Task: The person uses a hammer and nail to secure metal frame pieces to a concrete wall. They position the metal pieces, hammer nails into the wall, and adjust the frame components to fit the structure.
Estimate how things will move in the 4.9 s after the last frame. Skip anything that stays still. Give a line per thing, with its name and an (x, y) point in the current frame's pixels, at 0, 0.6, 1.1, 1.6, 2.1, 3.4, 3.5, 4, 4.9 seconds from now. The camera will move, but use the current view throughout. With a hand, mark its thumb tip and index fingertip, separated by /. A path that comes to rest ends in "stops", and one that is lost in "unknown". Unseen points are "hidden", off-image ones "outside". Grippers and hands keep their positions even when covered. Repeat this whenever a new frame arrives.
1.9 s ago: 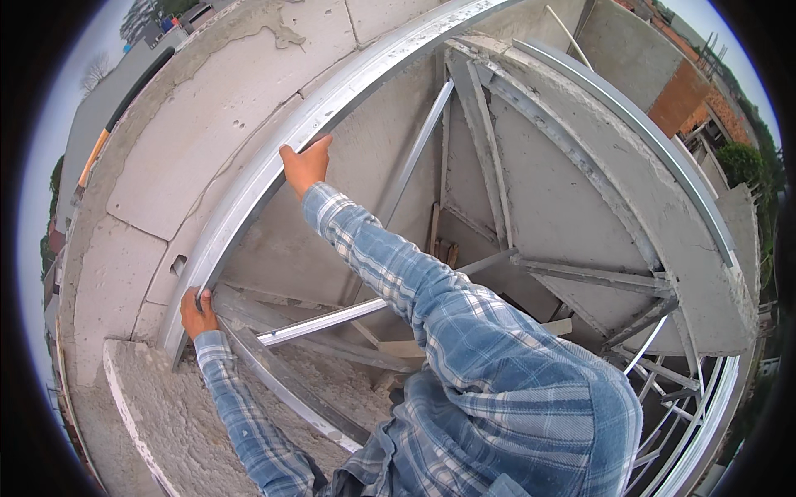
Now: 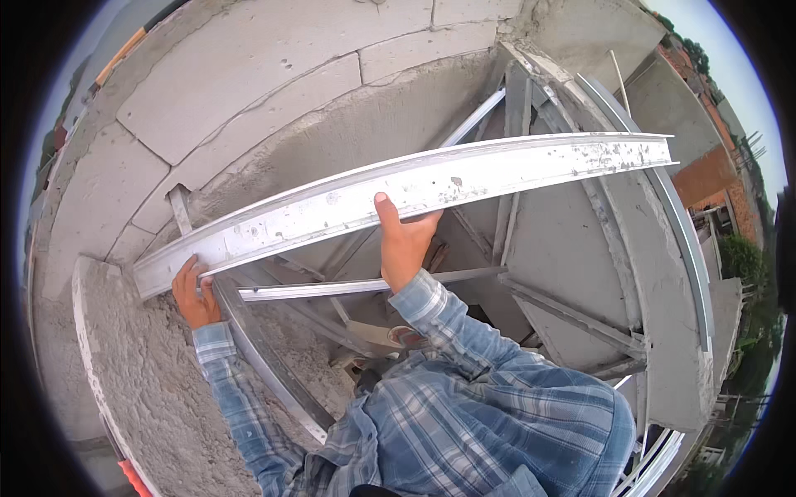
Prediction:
wide silver metal C-channel: (379, 194) (430, 192) (424, 276) (394, 102) (353, 116) (365, 100) (365, 98) (195, 232) (157, 401)
left hand: (217, 256)/(212, 251) (195, 261)/(191, 252) (198, 287)/(193, 278) (215, 239)/(206, 236) (224, 238)/(211, 242) (222, 217)/(207, 214) (222, 218)/(207, 213) (250, 285)/(210, 285) (247, 287)/(231, 294)
right hand: (406, 185)/(442, 175) (384, 208)/(406, 198) (418, 286)/(407, 276) (432, 96)/(419, 100) (384, 106)/(376, 114) (387, 98)/(380, 105) (386, 97)/(380, 104) (395, 92)/(393, 98) (397, 73)/(388, 70)

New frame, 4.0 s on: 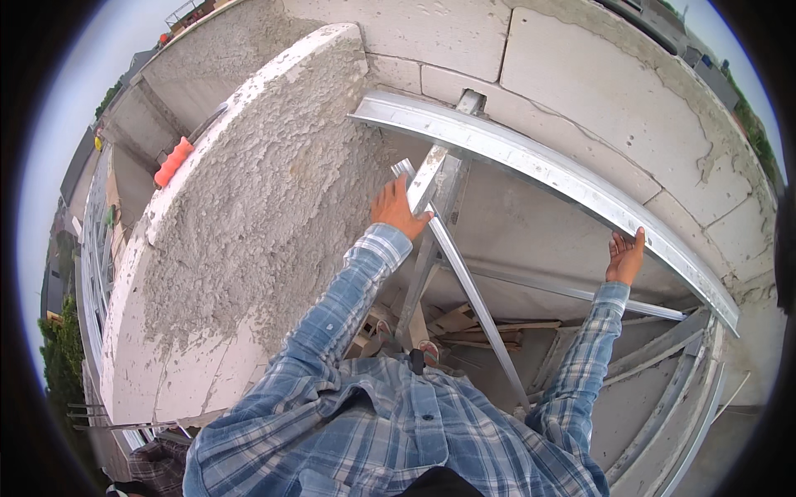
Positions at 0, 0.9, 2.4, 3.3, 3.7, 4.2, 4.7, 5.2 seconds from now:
wide silver metal C-channel: (575, 181) (434, 206) (495, 180) (387, 207) (387, 207) (542, 191) (649, 250) (665, 255)
left hand: (429, 211)/(405, 174) (426, 209)/(408, 197) (429, 208)/(408, 184) (428, 227)/(412, 203) (414, 227)/(398, 217) (415, 232)/(395, 219) (410, 227)/(388, 200) (410, 228)/(391, 205)
right hand: (640, 225)/(631, 225) (653, 216)/(648, 206) (638, 223)/(639, 217) (655, 207)/(659, 205) (594, 226)/(593, 224) (623, 238)/(637, 196) (608, 240)/(619, 196) (620, 234)/(630, 185)

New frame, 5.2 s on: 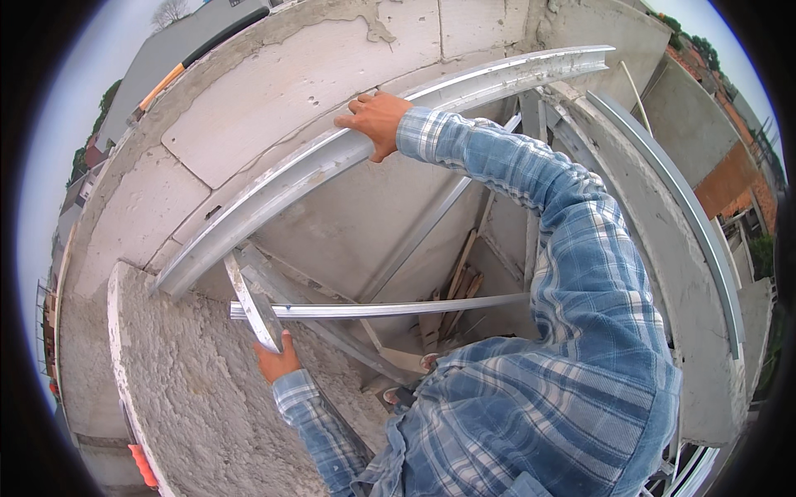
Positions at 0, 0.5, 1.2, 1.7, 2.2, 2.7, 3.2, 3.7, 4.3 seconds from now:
wide silver metal C-channel: (348, 144) (401, 175) (433, 251) (434, 264) (436, 294) (444, 280) (436, 274) (457, 282) (471, 271)
left hand: (285, 334)/(261, 337) (286, 335)/(260, 333) (289, 332)/(260, 330) (291, 331)/(261, 330) (286, 332)/(256, 328) (288, 333)/(257, 332) (197, 301)/(207, 305) (191, 283)/(193, 279) (184, 279)/(187, 278)
right hand: (378, 154)/(342, 123) (397, 203)/(361, 162) (406, 276)/(378, 237) (408, 292)/(378, 249) (416, 311)/(395, 278) (406, 289)/(388, 270) (408, 295)/(389, 267) (646, 244)/(650, 261) (618, 235)/(615, 241)

